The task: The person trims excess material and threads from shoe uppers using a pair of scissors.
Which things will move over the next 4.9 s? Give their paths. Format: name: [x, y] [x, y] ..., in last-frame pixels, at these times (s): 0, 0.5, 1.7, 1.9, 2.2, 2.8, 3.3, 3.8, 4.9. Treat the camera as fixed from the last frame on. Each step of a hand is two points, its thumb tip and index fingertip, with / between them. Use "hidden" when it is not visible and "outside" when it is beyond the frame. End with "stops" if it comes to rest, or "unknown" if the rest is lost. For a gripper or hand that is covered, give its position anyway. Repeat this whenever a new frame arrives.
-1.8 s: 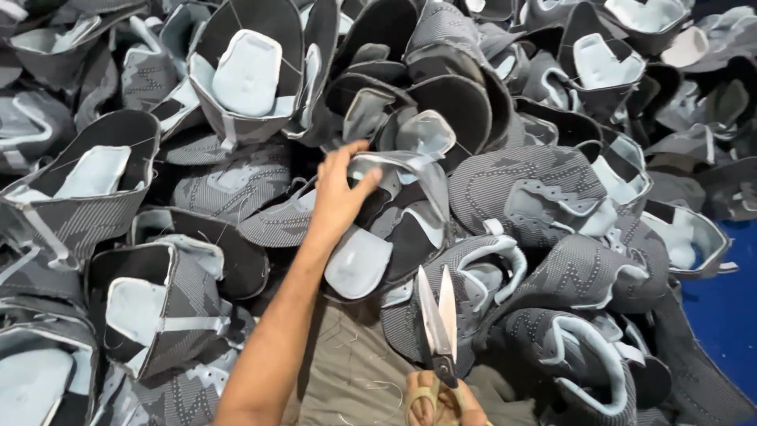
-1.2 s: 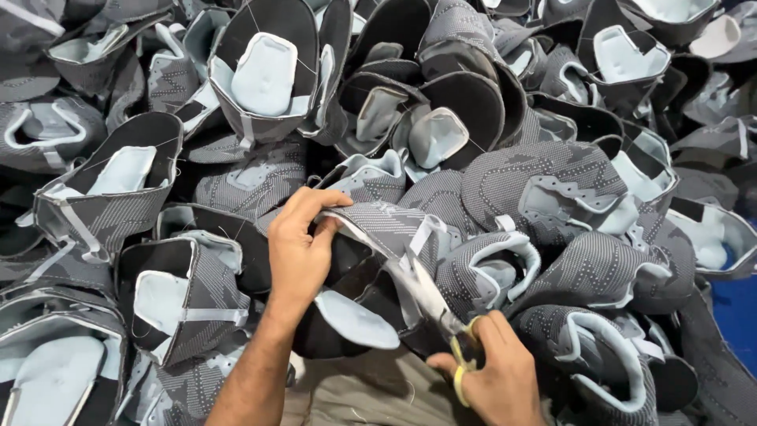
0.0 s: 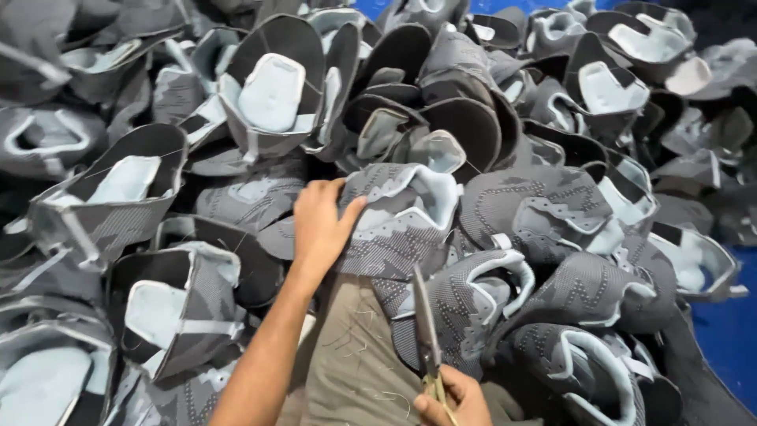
scissors with yellow handles: [432, 361] [436, 355] [461, 360] [468, 359] [443, 356] [459, 350] [420, 344] [448, 309] hidden
grey knit shoe upper: [384, 222] [397, 229] [379, 224] [375, 225] [387, 227] [405, 179] [399, 232] [392, 245] hidden
left hand: [362, 199]/[342, 178] [373, 216]/[367, 210] [444, 267]/[453, 230] [453, 255]/[455, 238] [330, 204]/[322, 187] [379, 266]/[391, 255] [372, 220]/[334, 183] [359, 237]/[349, 215] [469, 82]/[496, 25]
right hand: [422, 397]/[427, 389] [422, 390]/[426, 394] [461, 408]/[443, 409] [470, 406]/[450, 409] [440, 398]/[429, 402] [445, 404]/[436, 399] [412, 372]/[414, 388] [455, 354]/[422, 348] unknown

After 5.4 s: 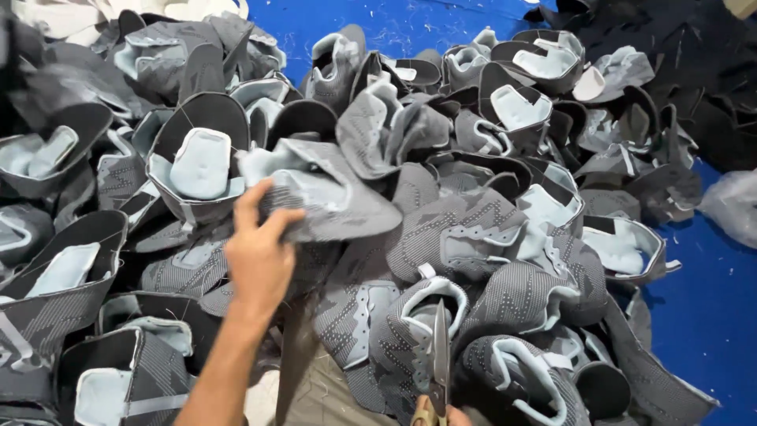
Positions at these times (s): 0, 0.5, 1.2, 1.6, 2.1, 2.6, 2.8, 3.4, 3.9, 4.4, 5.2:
scissors with yellow handles: hidden [415, 368] [408, 262] [356, 251] [346, 258] [332, 277] [318, 281] [382, 343] [398, 388] [385, 411] [376, 405]
grey knit shoe upper: [319, 195] [278, 207] [261, 177] [249, 191] [241, 205] [249, 204] [230, 210] [244, 261] [351, 293] [357, 290] [358, 291]
grey knit shoe upper: [381, 130] [336, 141] [327, 138] [322, 144] [321, 152] [335, 172] [320, 155] stops
left hand: [284, 231]/[300, 208] [229, 265]/[222, 247] [290, 212]/[282, 206] [270, 233]/[260, 226] [262, 249]/[252, 245] [237, 257]/[224, 258] [235, 262]/[221, 258] [203, 316]/[190, 283] [302, 308]/[293, 283] [338, 324]/[329, 313] [316, 327]/[313, 325]

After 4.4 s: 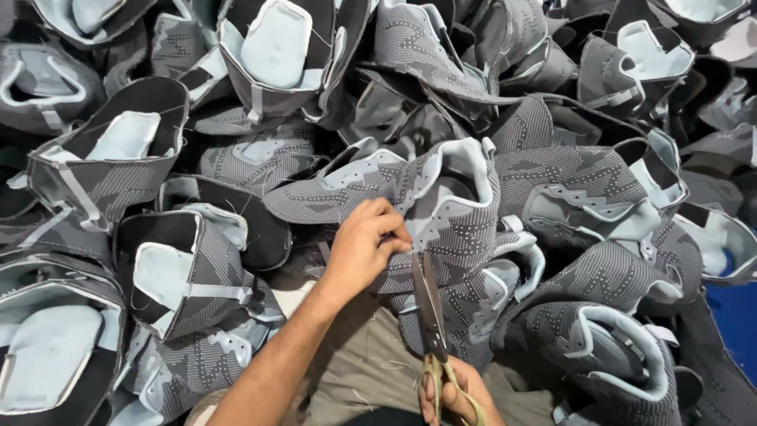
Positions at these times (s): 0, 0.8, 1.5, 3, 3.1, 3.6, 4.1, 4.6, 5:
scissors with yellow handles: [434, 341] [426, 333] [428, 329] hidden [446, 329] [443, 339] [436, 325] [432, 315] [429, 320]
left hand: [408, 249]/[401, 237] [387, 248]/[386, 245] [400, 226]/[391, 222] [426, 296]/[428, 275] [424, 297]/[424, 276] [414, 246]/[417, 231] [403, 226]/[400, 222] [402, 233]/[399, 228] [402, 226]/[398, 224]
right hand: [450, 392]/[428, 390] [450, 367]/[422, 394] [446, 364]/[421, 384] unknown

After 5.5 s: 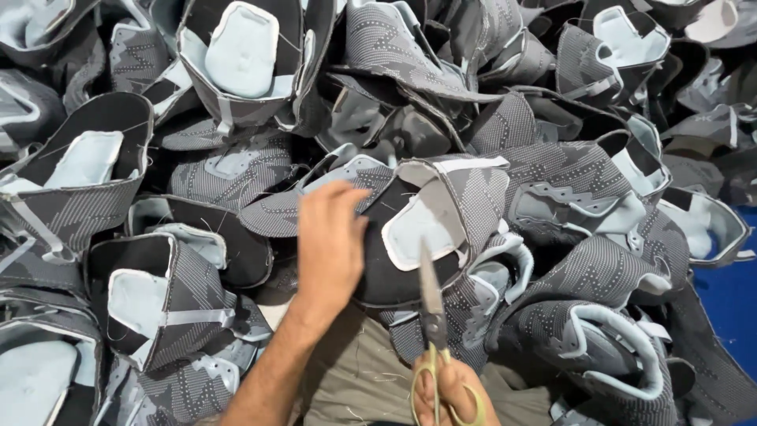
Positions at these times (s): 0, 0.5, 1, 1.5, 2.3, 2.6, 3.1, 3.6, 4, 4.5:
scissors with yellow handles: [434, 328] [443, 329] [430, 296] [436, 291] [454, 330] [448, 344] [419, 383] [406, 379] [420, 368] [442, 363]
grey knit shoe upper: [428, 231] [427, 232] [422, 227] [421, 231] [405, 236] [403, 246] [398, 244] [398, 245] [400, 248] [397, 252]
left hand: [360, 220]/[360, 192] [417, 223]/[423, 205] [408, 214]/[410, 208] [397, 212]/[400, 206] [364, 247]/[358, 229] [351, 315]/[340, 278] [348, 317]/[346, 292] [342, 302]/[337, 297] [335, 303]/[334, 299] [291, 281]/[288, 281]
right hand: [453, 366]/[432, 390] [462, 378]/[432, 384] [447, 329]/[418, 353] [440, 323]/[420, 346] [451, 384]/[434, 378] [450, 392]/[435, 396] [469, 421]/[421, 419] outside [461, 401]/outside [479, 407]/[461, 422]

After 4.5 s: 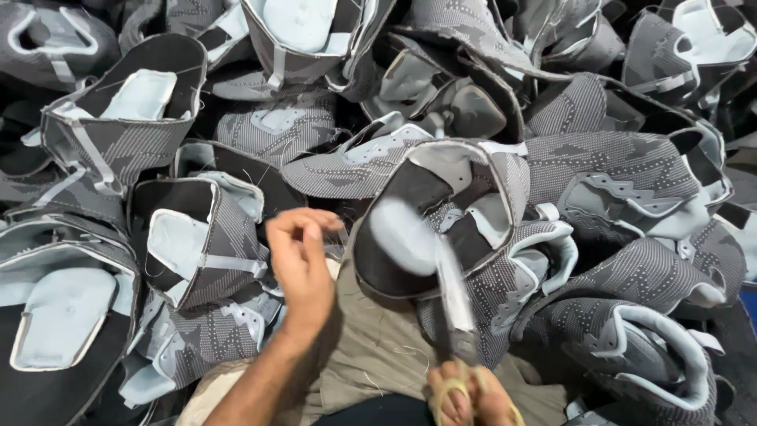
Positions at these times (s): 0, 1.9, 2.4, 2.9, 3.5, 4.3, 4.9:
scissors with yellow handles: [461, 341] [490, 298] hidden hidden [469, 204] [482, 210] [470, 114]
grey knit shoe upper: [464, 26] [464, 26] outside [411, 99] [397, 111] [389, 87] [400, 17]
grey knit shoe upper: hidden hidden hidden outside [484, 21] outside outside
left hand: [333, 234]/[330, 233] [335, 167]/[268, 126] [524, 49]/[524, 38] [401, 149]/[414, 148] [398, 189]/[411, 177] [353, 152]/[375, 141] [340, 45]/[325, 37]
right hand: [494, 386]/[475, 399] [494, 348]/[473, 357] unknown

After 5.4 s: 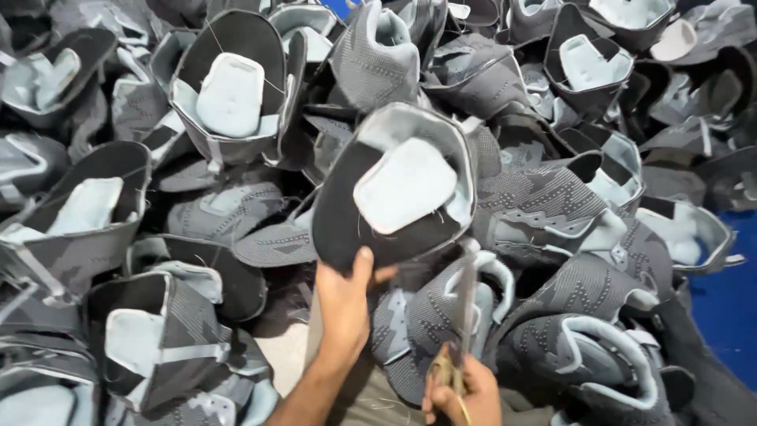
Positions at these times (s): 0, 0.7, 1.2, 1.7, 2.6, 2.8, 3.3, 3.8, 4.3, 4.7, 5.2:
scissors with yellow handles: [460, 341] [469, 342] [452, 347] [430, 334] [464, 321] [423, 303] [444, 306] [444, 313] [445, 273] [463, 300] [457, 271]
grey knit shoe upper: [396, 189] [421, 203] [422, 196] [415, 203] [413, 208] [390, 201] [426, 207] [428, 209] [431, 205] [419, 207] [421, 209]
left hand: [361, 245]/[353, 230] [409, 249]/[409, 239] [384, 232]/[384, 228] [382, 228]/[376, 227] [327, 231]/[311, 205] [368, 234]/[364, 215] [382, 239]/[382, 220] [410, 200]/[421, 183] [407, 194]/[410, 189] [443, 193]/[436, 178] [423, 186]/[417, 184]
right hand: [441, 385]/[440, 380] [452, 375]/[447, 377] [439, 387]/[439, 384] [466, 369]/[432, 389] [497, 363]/[461, 382] [454, 335]/[428, 355] [459, 337]/[429, 350] [459, 340]/[445, 368] [473, 300]/[444, 332] [473, 329]/[456, 359] [487, 290]/[458, 329]

